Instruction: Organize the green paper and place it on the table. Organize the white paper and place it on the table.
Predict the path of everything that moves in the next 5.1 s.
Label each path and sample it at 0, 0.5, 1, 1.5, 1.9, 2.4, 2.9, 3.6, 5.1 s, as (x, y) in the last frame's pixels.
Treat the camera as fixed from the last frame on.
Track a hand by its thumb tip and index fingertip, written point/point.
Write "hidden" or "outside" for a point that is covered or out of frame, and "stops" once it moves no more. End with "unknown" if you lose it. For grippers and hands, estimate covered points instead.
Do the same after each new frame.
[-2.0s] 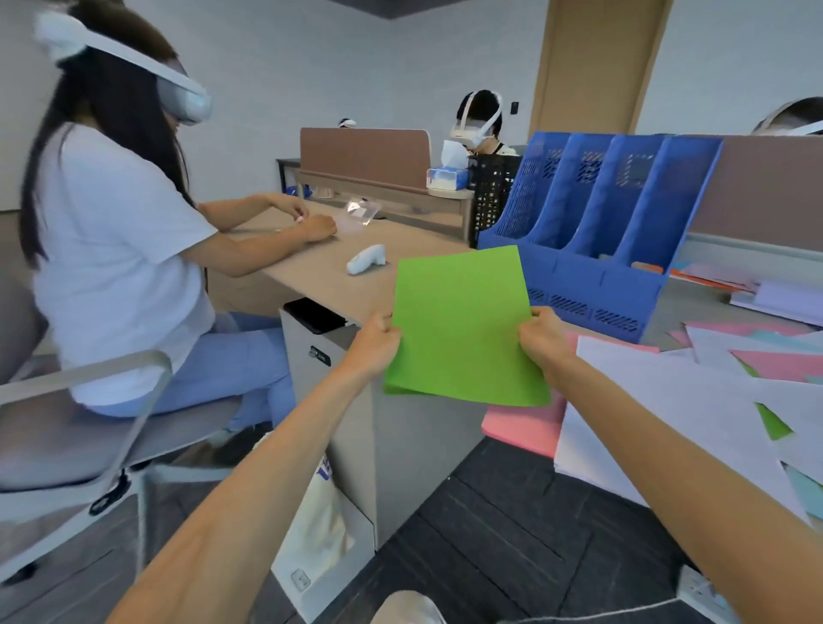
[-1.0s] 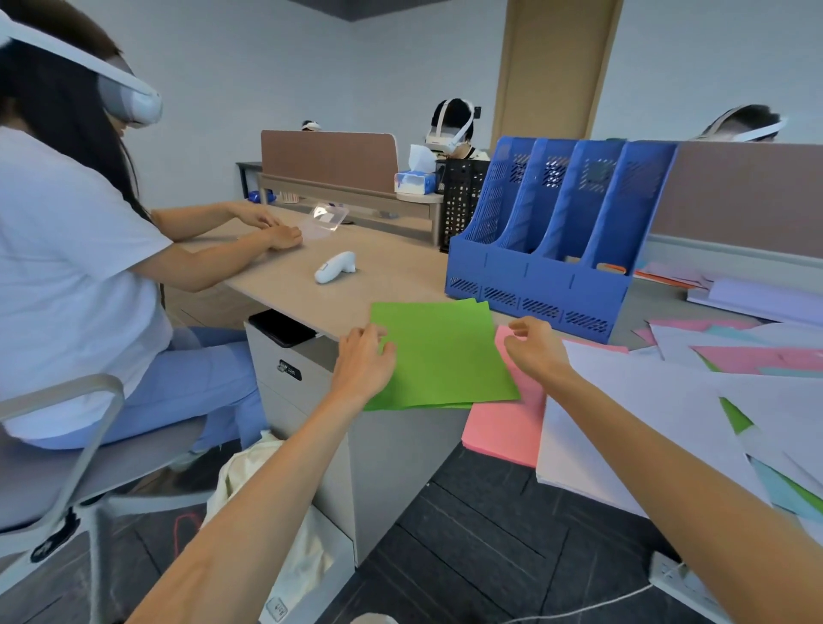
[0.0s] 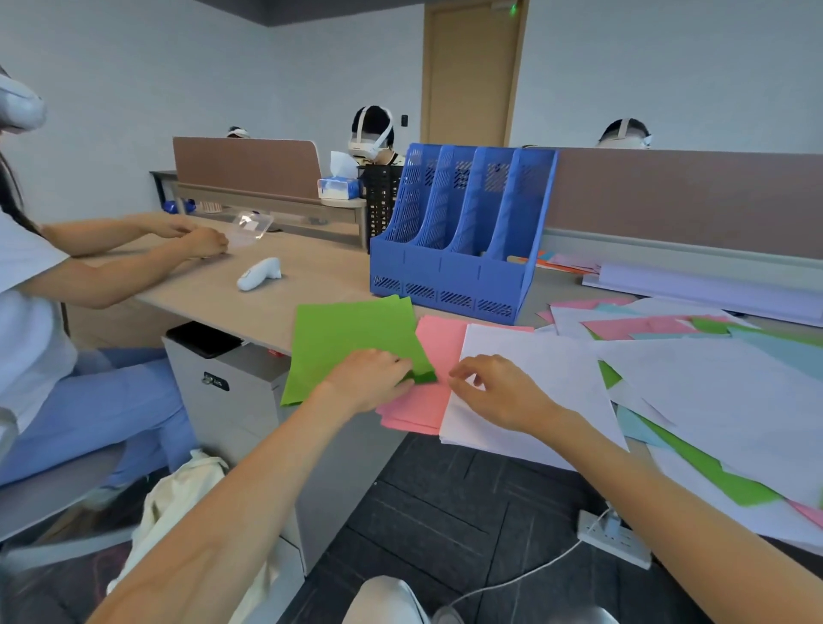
green paper stack: (354, 342) (360, 341) (369, 340) (375, 343) (381, 346) (375, 351) (369, 349) (367, 351) (625, 348)
pink paper stack: (435, 376) (435, 376) (435, 376) (435, 376) (435, 376) (435, 376) (480, 350) (438, 373) (426, 373)
white paper stack: (534, 386) (534, 386) (534, 386) (534, 386) (534, 386) (537, 391) (523, 337) (542, 385) (532, 379)
gathered white paper sheets: (720, 396) (720, 396) (720, 396) (720, 396) (720, 396) (720, 396) (720, 396) (720, 396) (744, 390)
left hand: (412, 375)/(402, 366) (422, 373)/(404, 353) (432, 370)/(408, 354) (434, 364)/(416, 356) (411, 358)/(413, 360) (417, 357)/(403, 366) (386, 360)/(395, 360) (383, 363)/(391, 358) (640, 354)/(645, 354)
right hand: (450, 377)/(449, 376) (445, 391)/(448, 395) (453, 390)/(454, 396) (458, 389)/(458, 396) (466, 387)/(468, 397) (438, 444)/(467, 415) (556, 365)/(526, 344) (509, 442)/(492, 418) (720, 430)/(718, 433)

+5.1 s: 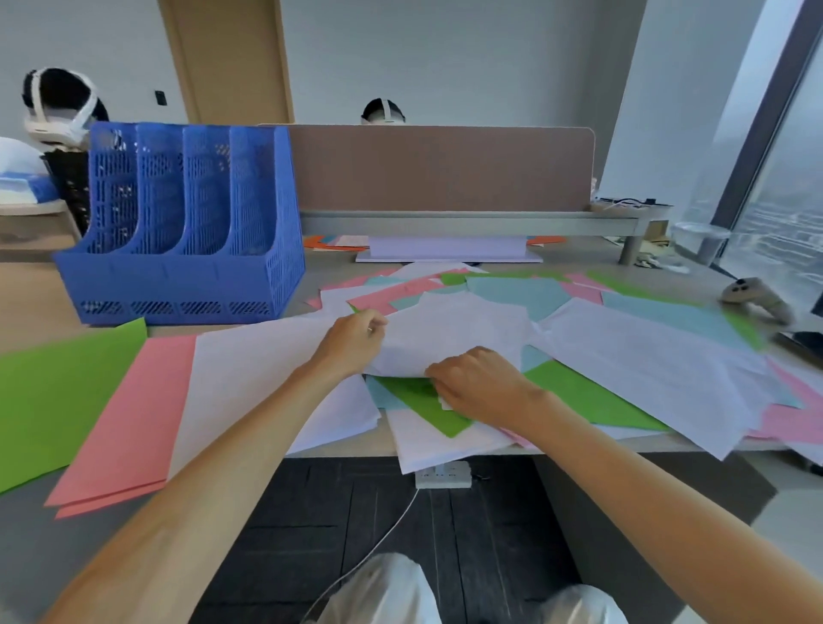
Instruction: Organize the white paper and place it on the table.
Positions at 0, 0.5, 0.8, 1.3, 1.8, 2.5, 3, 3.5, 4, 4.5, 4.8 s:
gathered white paper sheets: (447, 335) (465, 352) (460, 347) (482, 310) (456, 344) (446, 358) (469, 360) (473, 365) (503, 368) (489, 314) (500, 200)
left hand: (377, 324)/(385, 321) (409, 339)/(393, 328) (396, 337)/(379, 329) (422, 315)/(396, 328) (398, 334)/(404, 338) (400, 344)/(403, 340) (432, 349)/(410, 332) (432, 341)/(417, 330) (452, 338)/(436, 328) (449, 284)/(447, 267) (440, 198)/(432, 189)
right hand: (437, 375)/(440, 376) (507, 346)/(509, 342) (519, 341)/(531, 329) (526, 326)/(560, 290) (556, 371)/(579, 367) (488, 314)/(486, 333) (527, 339)/(547, 334) (562, 334)/(562, 335) (512, 333)/(512, 340) (512, 291)/(547, 285) (542, 225)/(546, 228)

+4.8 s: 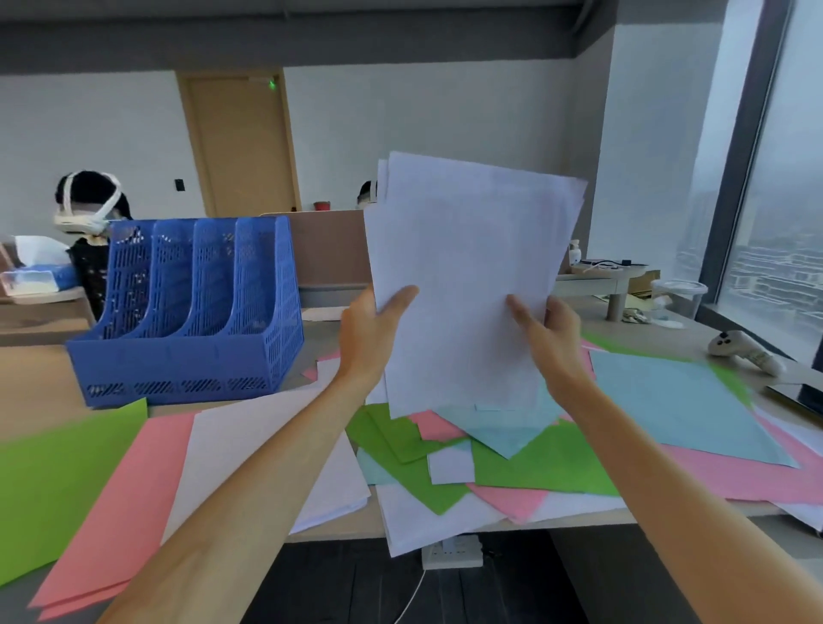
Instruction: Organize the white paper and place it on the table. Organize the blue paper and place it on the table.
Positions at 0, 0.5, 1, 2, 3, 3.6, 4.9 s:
gathered white paper sheets: (465, 286) (459, 328) (445, 348) (253, 466) (266, 471) (255, 465) (255, 465)
light blue paper sheets: (508, 425) (508, 425) (508, 425) (508, 425) (466, 392) (472, 386) (492, 405)
left hand: (415, 284)/(408, 275) (385, 311)/(389, 320) (383, 349)/(384, 365) (178, 463)/(181, 445) (306, 424)/(299, 409) (405, 404)/(402, 394) (439, 417)/(416, 391)
right hand: (512, 300)/(516, 302) (516, 322)/(519, 320) (515, 351)/(512, 353) (327, 422)/(327, 430) (420, 421)/(450, 396) (476, 402)/(472, 400) (617, 386)/(622, 393)

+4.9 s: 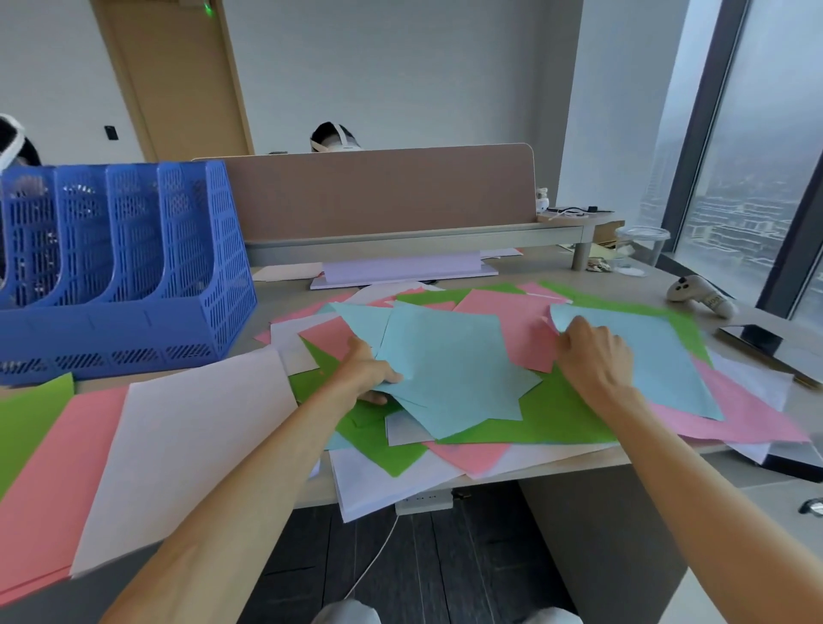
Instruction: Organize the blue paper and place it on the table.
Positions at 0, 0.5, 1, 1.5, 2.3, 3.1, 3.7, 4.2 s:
light blue paper sheets: (444, 364) (464, 387) (421, 352) (396, 247) (401, 300) (375, 285) (226, 430) (230, 437)
left hand: (399, 376)/(374, 351) (409, 364)/(378, 354) (381, 339)/(359, 314) (347, 269)/(326, 239) (349, 276)/(340, 266) (319, 314)/(318, 315) (173, 429)/(143, 399) (171, 425)/(151, 416)
right hand: (578, 337)/(583, 343) (464, 370)/(476, 385) (469, 328)/(514, 317) (467, 264)/(482, 246) (453, 281)/(470, 272) (448, 286)/(450, 294) (297, 380)/(307, 358) (324, 377)/(337, 359)

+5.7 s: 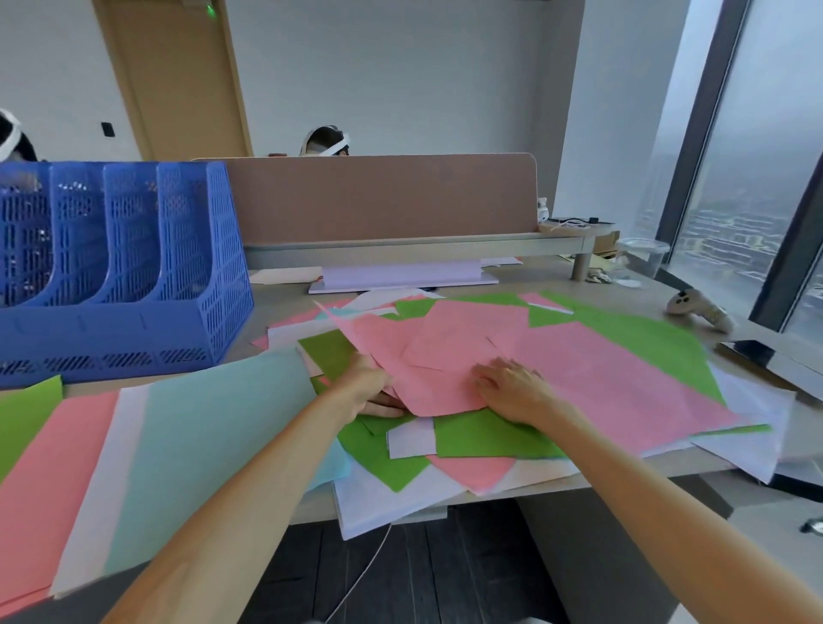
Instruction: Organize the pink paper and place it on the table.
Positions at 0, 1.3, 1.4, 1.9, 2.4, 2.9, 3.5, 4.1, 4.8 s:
gathered pink paper sheets: (444, 358) (440, 378) (444, 368) (426, 283) (429, 296) (428, 317) (411, 288) (94, 381) (17, 505)
left hand: (391, 384)/(396, 370) (412, 383)/(400, 362) (402, 379)/(390, 353) (371, 323)/(378, 298) (385, 274)/(353, 243) (359, 286)/(358, 292) (349, 297)/(349, 303) (44, 403)/(70, 401) outside
right hand: (480, 381)/(471, 374) (460, 355)/(463, 380) (464, 345)/(465, 346) (492, 297)/(493, 286) (488, 287)/(503, 261) (489, 307)/(487, 283) (482, 298)/(475, 285) (241, 342)/(237, 327) (190, 415)/(202, 371)

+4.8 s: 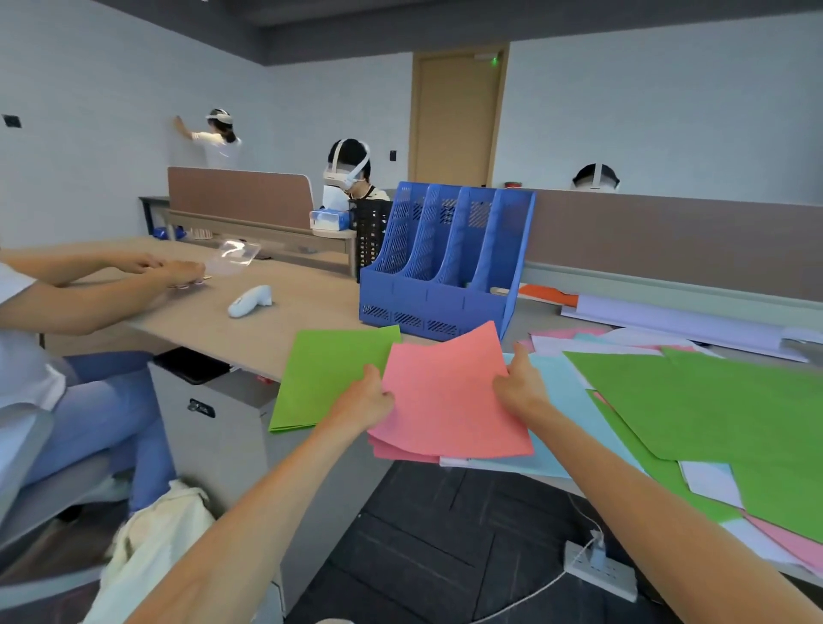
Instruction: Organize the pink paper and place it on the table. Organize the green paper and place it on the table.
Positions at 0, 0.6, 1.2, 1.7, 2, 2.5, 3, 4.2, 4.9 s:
pink paper stack: (396, 450) (396, 450) (396, 450) (396, 450) (396, 450) (396, 450) (396, 450) (398, 409) (403, 401)
gathered white paper sheets: (454, 462) (454, 462) (454, 462) (459, 459) (549, 382) (619, 292) (441, 409) (426, 407) (428, 406)
light blue paper sheets: (559, 414) (559, 414) (553, 406) (541, 401) (552, 371) (654, 369) (511, 409) (500, 413) (502, 418)
gathered pink paper sheets: (447, 396) (450, 403) (456, 403) (454, 402) (452, 404) (459, 405) (406, 402) stops
left hand: (386, 392)/(376, 381) (423, 391)/(432, 385) (434, 393)/(438, 384) (421, 392)/(431, 384) (426, 396)/(437, 400) (432, 401)/(448, 397) (416, 383)/(427, 385) (412, 380)/(401, 366) (610, 399)/(609, 391)
right hand: (504, 382)/(512, 352) (520, 407)/(518, 406) (532, 468)/(535, 444) (583, 434)/(563, 425) (618, 380)/(592, 367) (716, 298)/(729, 315) (594, 458)/(560, 435) (521, 479)/(527, 439) (687, 444)/(706, 432)

